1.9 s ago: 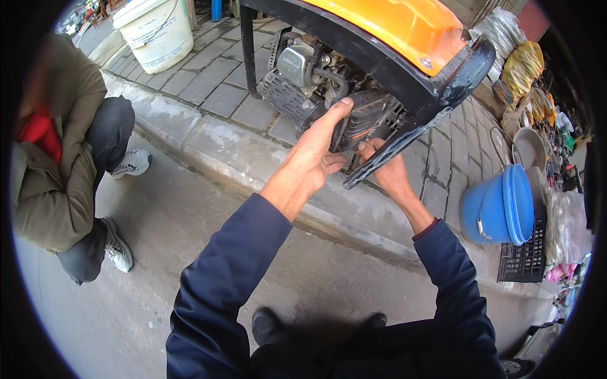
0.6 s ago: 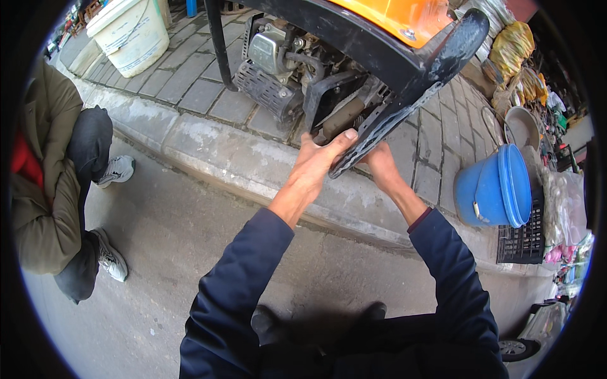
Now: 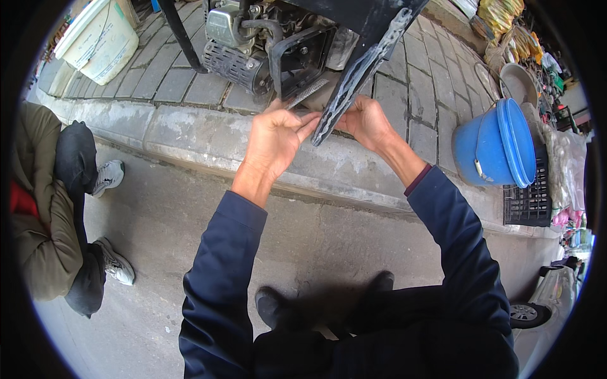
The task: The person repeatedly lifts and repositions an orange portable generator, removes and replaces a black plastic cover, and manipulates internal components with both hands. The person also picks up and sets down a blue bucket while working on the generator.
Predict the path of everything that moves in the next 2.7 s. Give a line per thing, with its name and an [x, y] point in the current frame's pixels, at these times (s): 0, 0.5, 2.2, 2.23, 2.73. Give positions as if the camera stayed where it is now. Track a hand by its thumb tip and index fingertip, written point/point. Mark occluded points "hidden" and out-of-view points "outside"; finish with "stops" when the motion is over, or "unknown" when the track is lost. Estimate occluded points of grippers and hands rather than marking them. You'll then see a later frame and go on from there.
black plastic air filter cover with foam: [311, 102] [316, 110] [350, 111] stops
left hand: [295, 118]/[303, 90] [303, 141]/[297, 93] [325, 111]/[336, 98] [328, 111]/[338, 99] [319, 115]/[338, 101]
right hand: [349, 104]/[327, 105] [361, 118]/[335, 107] [360, 111]/[352, 117] [360, 110]/[352, 115] [354, 103]/[345, 107]

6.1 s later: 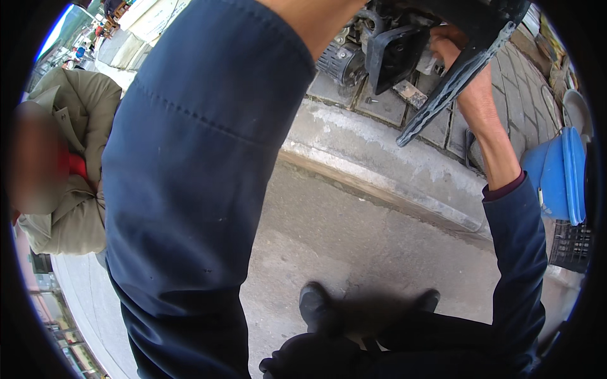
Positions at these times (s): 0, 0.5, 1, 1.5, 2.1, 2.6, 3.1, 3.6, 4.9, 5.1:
black starter cord handle: hidden hidden hidden hidden hidden [473, 59] [469, 51] [439, 55] hidden hidden
right hand: [439, 39]/[435, 26] [444, 37]/[439, 14] [434, 32]/[429, 23] [430, 31]/[425, 25] [436, 39]/[428, 43] [478, 53]/[474, 55] [475, 33]/[458, 41] [445, 52]/[437, 59] unknown

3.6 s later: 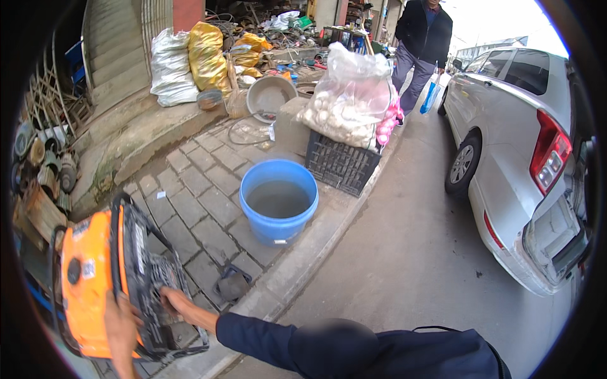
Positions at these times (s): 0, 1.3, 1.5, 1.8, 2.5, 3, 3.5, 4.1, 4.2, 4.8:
black starter cord handle: [163, 296] hidden outside [193, 318] hidden hidden hidden hidden hidden hidden
left hand: [124, 294]/[125, 298] [133, 280]/[132, 299] [136, 282]/[137, 304] [147, 300]/[135, 310] [181, 348]/[176, 355] outside [187, 377]/outside outside outside outside

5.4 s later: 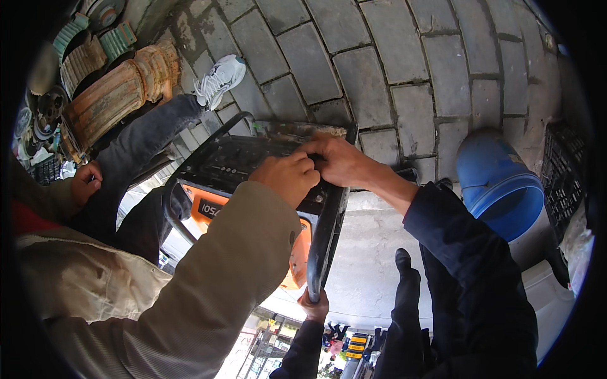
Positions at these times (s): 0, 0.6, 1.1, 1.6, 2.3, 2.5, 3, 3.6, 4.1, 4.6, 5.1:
left hand: [319, 289]/[318, 290] [315, 286]/[316, 291] [319, 288]/[317, 291] [319, 287]/[318, 293] [313, 283]/[316, 296] [315, 280]/[316, 291] [318, 272]/[316, 270] [359, 294]/[347, 299] [376, 295]/[350, 301] [311, 203]/[289, 212] [308, 221]/[293, 222]
right hand: [316, 165]/[298, 156] [363, 154]/[348, 135] [376, 182]/[371, 177] [370, 194]/[366, 192] [362, 199]/[358, 196] [356, 201]/[353, 198] [362, 208]/[357, 202] [444, 276]/[444, 279] [478, 274]/[475, 277] [490, 297]/[485, 297] [521, 241]/[515, 245]

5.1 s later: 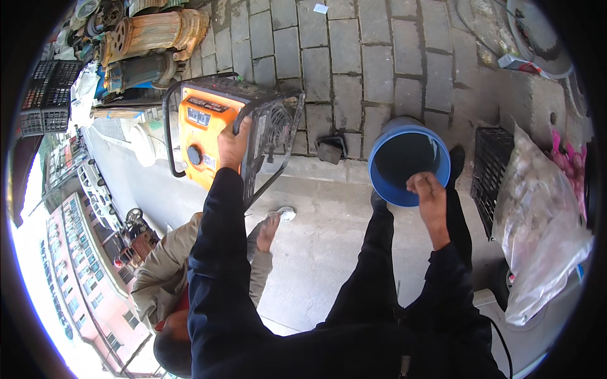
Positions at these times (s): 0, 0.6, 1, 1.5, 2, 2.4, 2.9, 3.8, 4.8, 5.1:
left hand: [248, 119]/[239, 127] [242, 135]/[238, 142] [242, 137]/[236, 142] [241, 139]/[237, 144] [245, 137]/[239, 144] [245, 137]/[240, 144] [248, 132]/[241, 142] [247, 134]/[240, 143] [242, 132]/[235, 135] [236, 132]/[232, 137]
right hand: [419, 177]/[414, 184] [437, 125]/[432, 137] [437, 124]/[443, 143] [431, 128]/[434, 144] [424, 131]/[430, 146] [425, 132]/[431, 147] [418, 134]/[429, 151] [415, 134]/[427, 149] [413, 132]/[422, 147] [412, 130]/[423, 148]

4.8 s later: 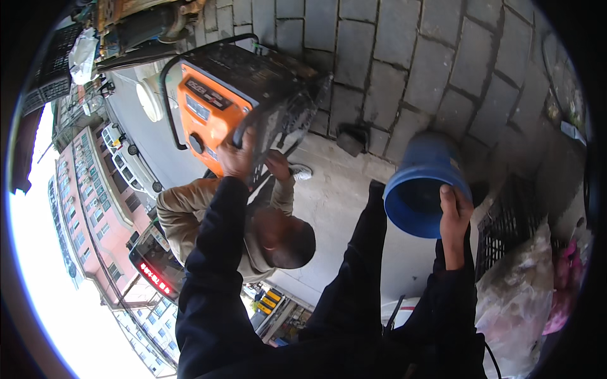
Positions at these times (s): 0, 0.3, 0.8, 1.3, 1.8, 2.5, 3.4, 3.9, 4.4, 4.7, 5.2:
orange portable generator: [237, 102] [237, 102] [237, 102] [237, 102] [237, 102] [237, 102] [233, 109] [235, 103] [244, 108] [257, 103] [253, 109]
left hand: [250, 128]/[242, 126] [243, 125]/[240, 126] [237, 119]/[237, 134] [239, 120]/[239, 133] [239, 118]/[237, 136] [243, 113]/[243, 127] [264, 107]/[256, 110] [264, 110]/[256, 97] [185, 145]/[174, 139] [188, 117]/[181, 111] [201, 87]/[184, 77]
right hand: [445, 185]/[447, 205] [444, 188]/[447, 212] [444, 198]/[446, 221] [441, 201]/[440, 224] [440, 202]/[440, 225] [428, 212]/[426, 231] [233, 186]/[251, 166] [252, 158]/[252, 154] [259, 150]/[280, 142] [267, 148]/[291, 141] [260, 157]/[279, 155]

